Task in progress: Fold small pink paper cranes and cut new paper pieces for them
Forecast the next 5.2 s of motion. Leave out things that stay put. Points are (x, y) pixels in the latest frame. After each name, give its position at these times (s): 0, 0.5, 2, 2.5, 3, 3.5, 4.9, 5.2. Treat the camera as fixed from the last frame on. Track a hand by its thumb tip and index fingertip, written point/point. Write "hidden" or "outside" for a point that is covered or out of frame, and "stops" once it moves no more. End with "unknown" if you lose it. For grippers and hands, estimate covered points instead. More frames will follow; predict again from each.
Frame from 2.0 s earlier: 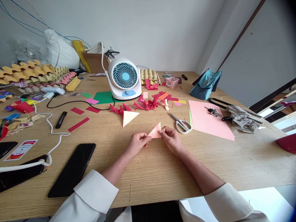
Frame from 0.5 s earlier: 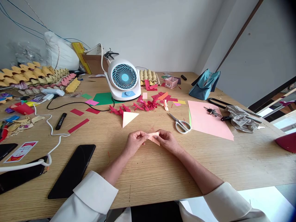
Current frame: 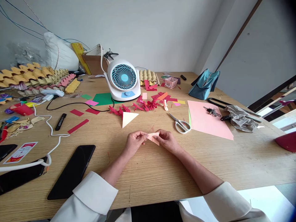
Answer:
small folded peach-pink paper: (154, 138) (155, 140) (154, 140) (152, 138) (151, 136) (149, 135) (145, 132) (151, 140)
left hand: (149, 135)/(148, 138) (150, 137)/(151, 139) (150, 136)/(149, 139) (149, 135)/(147, 139) (149, 135)/(147, 139) (148, 134)/(145, 138) (143, 130)/(141, 132) (151, 136)/(148, 141)
right hand: (153, 136)/(156, 139) (152, 137)/(156, 140) (156, 134)/(157, 139) (154, 135)/(159, 142) (151, 140)/(155, 146) (151, 141)/(153, 147) (152, 139)/(154, 142) (150, 142)/(155, 143)

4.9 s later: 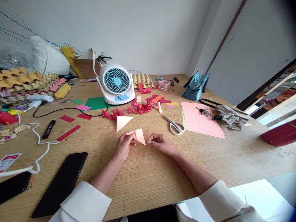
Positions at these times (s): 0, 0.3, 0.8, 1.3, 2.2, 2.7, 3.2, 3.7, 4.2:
small folded peach-pink paper: (139, 136) (146, 143) (146, 144) (145, 148) (147, 151) stops
left hand: (137, 133)/(136, 136) (145, 140)/(142, 144) (148, 142)/(147, 145) (145, 140)/(141, 146) (145, 142)/(141, 147) (142, 141)/(138, 146) (141, 140)/(137, 145) stops

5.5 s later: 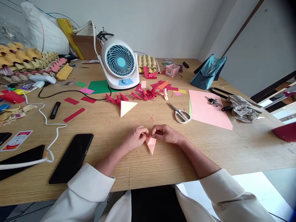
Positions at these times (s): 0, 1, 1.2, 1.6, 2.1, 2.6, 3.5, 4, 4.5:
small folded peach-pink paper: (151, 144) (153, 146) (153, 146) (155, 144) (155, 147) (157, 146) stops
left hand: (144, 135)/(148, 138) (153, 149)/(153, 142) (154, 151)/(154, 142) (156, 149)/(154, 142) (153, 149)/(153, 143) (155, 149)/(154, 142) (157, 148)/(155, 147) (151, 145)/(149, 147) (149, 144)/(146, 146)
right hand: (152, 136)/(152, 137) (157, 144)/(158, 145) (158, 144)/(160, 144) (162, 144)/(158, 144) (160, 144)/(159, 144) (165, 142)/(164, 142) (161, 150)/(162, 148) (160, 147)/(163, 148) (159, 144)/(164, 146)

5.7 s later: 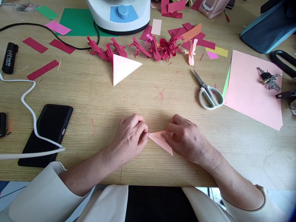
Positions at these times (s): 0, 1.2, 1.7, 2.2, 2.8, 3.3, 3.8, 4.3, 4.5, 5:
small folded peach-pink paper: (161, 140) (163, 141) (163, 141) (163, 140) (166, 140) (166, 137) (161, 139) (173, 109) (170, 105) (168, 109)
left hand: (146, 131)/(146, 135) (144, 154)/(157, 143) (146, 153)/(158, 144) (148, 153)/(157, 143) (159, 156)/(162, 137) (159, 161)/(162, 141) (152, 142)/(151, 132) (168, 115)/(160, 118) (168, 110)/(159, 116) (166, 113)/(157, 116)
right hand: (167, 133)/(171, 138) (167, 132)/(172, 139) (169, 131)/(173, 137) (169, 130)/(171, 134) (178, 136)/(179, 137) (166, 139)/(174, 143) (163, 145)/(177, 148) (169, 114)/(173, 117) (167, 111)/(171, 113) (170, 114)/(173, 115)

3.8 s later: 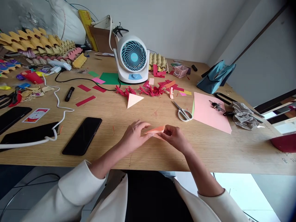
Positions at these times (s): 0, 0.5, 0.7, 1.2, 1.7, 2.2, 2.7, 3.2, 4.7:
small folded peach-pink paper: (156, 131) (161, 115) (160, 115) (159, 117) (158, 117) (158, 116) (159, 117) (157, 117) (157, 120)
left hand: (151, 133)/(151, 129) (159, 117)/(155, 121) (159, 117)/(155, 121) (158, 120)/(154, 123) (158, 119)/(155, 122) (158, 119)/(154, 122) (158, 118)/(154, 122) (158, 118)/(154, 121) (158, 122)/(153, 125)
right hand: (157, 133)/(165, 137) (159, 116)/(162, 121) (158, 116)/(161, 120) (160, 117)/(162, 121) (161, 116)/(162, 119) (161, 116)/(163, 120) (162, 116)/(164, 120) (159, 117)/(161, 120) (159, 118)/(160, 121)

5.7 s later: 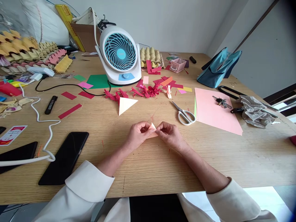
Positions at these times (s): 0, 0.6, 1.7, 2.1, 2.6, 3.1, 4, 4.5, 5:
small folded peach-pink paper: (153, 130) (151, 131) (157, 127) (158, 128) (159, 127) (157, 128) (153, 129) (152, 130) (152, 135)
left hand: (155, 129)/(153, 132) (156, 129)/(152, 132) (154, 129)/(149, 133) (152, 127)/(149, 130) (152, 126)/(151, 130) (150, 125)/(149, 129) (142, 118)/(140, 121) (145, 120)/(142, 124) (153, 128)/(150, 130)
right hand: (154, 131)/(158, 133) (152, 133)/(157, 135) (154, 128)/(157, 130) (159, 124)/(162, 131) (155, 127)/(157, 127) (160, 122)/(165, 130) (157, 126)/(162, 130) (156, 128)/(160, 131) (153, 130)/(156, 134)

